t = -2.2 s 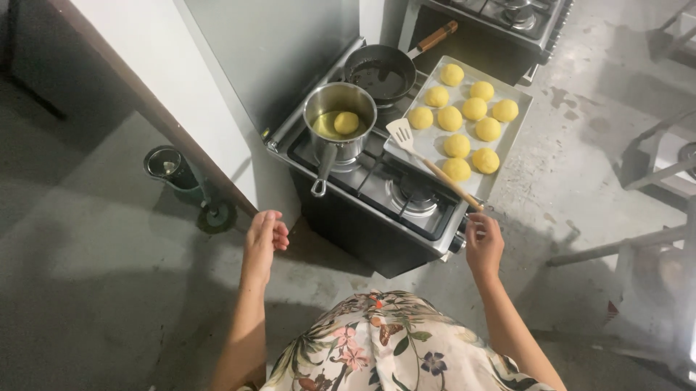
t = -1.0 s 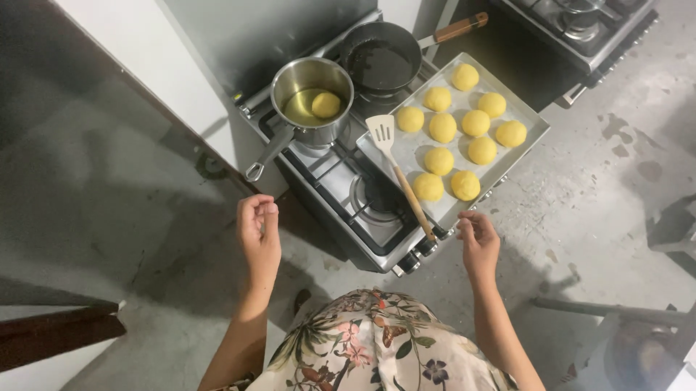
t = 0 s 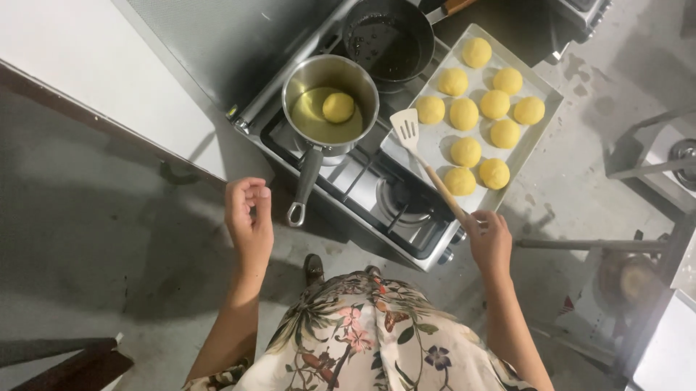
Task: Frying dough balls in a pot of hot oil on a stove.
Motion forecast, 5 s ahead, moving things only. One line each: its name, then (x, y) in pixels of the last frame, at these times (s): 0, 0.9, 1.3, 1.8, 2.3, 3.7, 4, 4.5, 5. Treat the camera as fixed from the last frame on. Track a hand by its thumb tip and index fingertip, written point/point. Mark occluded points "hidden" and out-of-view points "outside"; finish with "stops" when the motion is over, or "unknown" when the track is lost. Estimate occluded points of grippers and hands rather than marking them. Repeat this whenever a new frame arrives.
slotted spatula with wooden handle: (432, 174) (467, 171) (441, 121) (383, 110) (359, 112) (390, 108) (383, 116) (386, 114) (388, 109)
yellow dough ball: (338, 108) (338, 108) (338, 108) (338, 108) (338, 108) (323, 105) (320, 109) (317, 105) (308, 108)
left hand: (265, 190)/(262, 184) (272, 193)/(271, 189) (275, 203)/(274, 198) (262, 213)/(260, 210) (251, 218)/(249, 213) (257, 215)/(256, 210) (263, 212)/(262, 208) (256, 210)/(253, 205) (252, 215)/(251, 212)
right hand: (470, 219)/(475, 215) (500, 225)/(512, 213) (538, 151)/(524, 146) (426, 75)/(424, 73) (371, 82)/(383, 84) (408, 87)/(411, 86) (399, 98)/(401, 96) (419, 115)/(415, 111) (434, 105)/(426, 101)

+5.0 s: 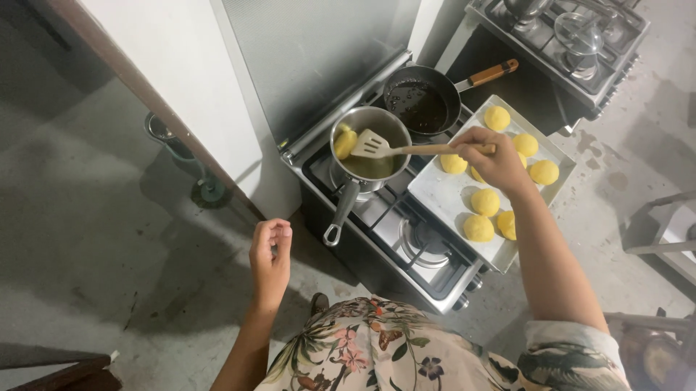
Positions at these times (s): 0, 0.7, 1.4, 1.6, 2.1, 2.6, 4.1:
slotted spatula with wooden handle: (422, 150) (431, 151) (416, 145) (419, 140) (426, 133) (422, 130) (412, 142)
yellow dough ball: (345, 143) (356, 156) (362, 161) (364, 160) (360, 171) (360, 172) hidden
left hand: (289, 229)/(288, 226) (284, 232)/(285, 228) (345, 223)/(332, 222) (343, 227)/(332, 223) (345, 233)/(335, 228) stops
right hand: (460, 152)/(453, 147) (468, 150)/(462, 144) (427, 144)/(427, 136) (435, 133)/(432, 128) (464, 124)/(460, 115) (464, 109)/(458, 108) (442, 141)/(438, 129)

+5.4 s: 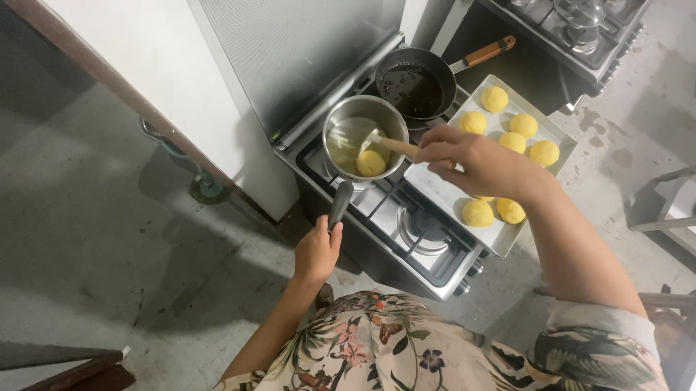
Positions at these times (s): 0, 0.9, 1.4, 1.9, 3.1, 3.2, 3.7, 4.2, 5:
slotted spatula with wooden handle: (400, 147) (379, 155) (396, 143) (397, 160) (392, 159) (390, 152) (412, 136) (399, 142) (413, 141)
yellow dough ball: (371, 163) (375, 159) (376, 160) (374, 165) (349, 156) (343, 148) (346, 153) (352, 159) (376, 161)
right hand: (433, 173)/(415, 163) (406, 186)/(389, 168) (417, 173)/(407, 156) (419, 187)/(409, 170) (412, 178)/(402, 167) (411, 175)/(399, 163) (439, 168)/(430, 149) (422, 168)/(414, 151) (439, 174)/(427, 157)

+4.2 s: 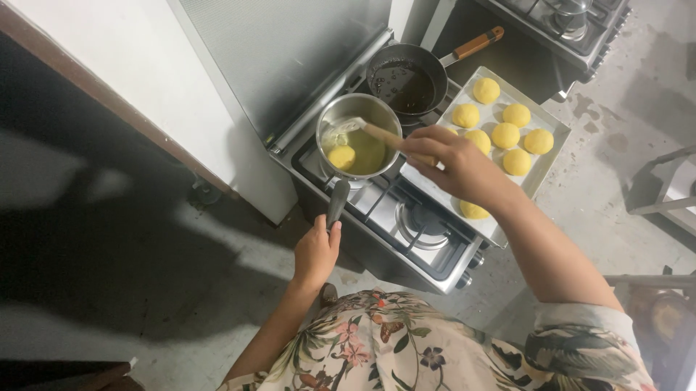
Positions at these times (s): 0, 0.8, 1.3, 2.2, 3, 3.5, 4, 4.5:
slotted spatula with wooden handle: (387, 138) (401, 137) (399, 130) (417, 124) (411, 124) (415, 117) (414, 121) (414, 130)
yellow dough ball: (341, 157) (366, 158) (368, 153) (347, 162) (339, 159) (349, 161) (346, 161) (341, 158)
right hand: (412, 164)/(403, 147) (429, 168)/(416, 152) (409, 147)/(408, 131) (446, 98)/(447, 101) (445, 108)/(446, 103) (438, 101)/(440, 95) (446, 90)/(446, 93) (443, 103)/(443, 111)

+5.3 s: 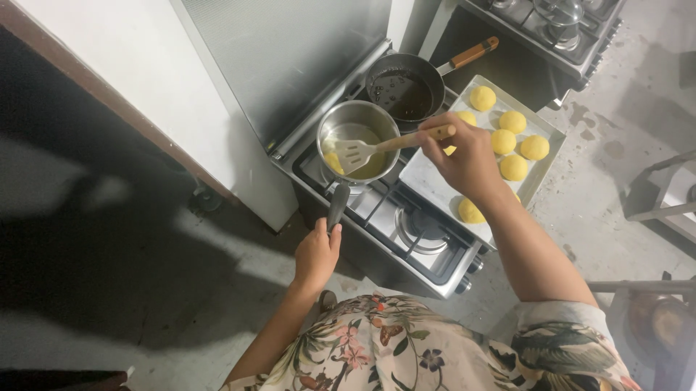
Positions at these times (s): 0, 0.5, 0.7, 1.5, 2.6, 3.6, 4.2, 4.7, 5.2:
slotted spatula with wooden handle: (394, 143) (384, 143) (374, 155) (388, 137) (389, 172) (405, 160) (391, 183) (396, 178) (400, 157)
yellow dough ball: (334, 161) (343, 168) (345, 168) (358, 150) (348, 135) (349, 146) (352, 135) (353, 132) (354, 139)
left hand: (338, 226)/(329, 230) (337, 226)/(327, 230) (337, 227)/(328, 232) (336, 220)/(327, 227) (323, 213)/(318, 221) (314, 217)/(311, 228) (291, 221)/(290, 215) (298, 224)/(298, 219) (301, 223)/(301, 218)
right hand: (420, 139)/(423, 128) (405, 145)/(409, 134) (386, 158)/(392, 145) (403, 159)/(401, 142) (419, 217)/(406, 200) (429, 198)/(424, 179) (422, 232)/(406, 216) (419, 227)/(412, 211) (418, 201)/(414, 185)

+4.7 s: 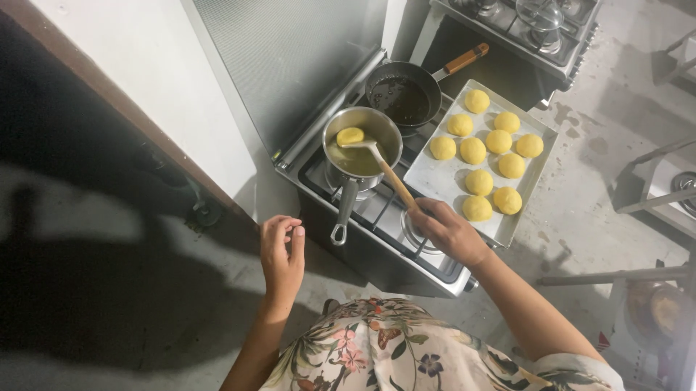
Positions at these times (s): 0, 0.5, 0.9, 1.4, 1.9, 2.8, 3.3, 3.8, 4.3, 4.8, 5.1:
slotted spatula with wooden handle: (394, 180) (396, 160) (404, 147) (416, 133) (411, 140) (401, 140) (399, 138) (404, 141) (414, 129) (384, 143) (404, 131)
yellow dough ball: (350, 137) (352, 143) (355, 151) (345, 157) (340, 157) (331, 152) (334, 148) (328, 151) (335, 150) (334, 147) (355, 141)
right hand: (418, 227)/(410, 211) (416, 202)/(411, 186) (418, 177)/(419, 162) (448, 109)/(448, 113) (450, 119)/(447, 124) (428, 123)/(429, 124) (437, 121)/(432, 122) (448, 111)/(443, 117) (452, 115)/(451, 117) (409, 154)/(410, 142) (432, 154)/(434, 141)

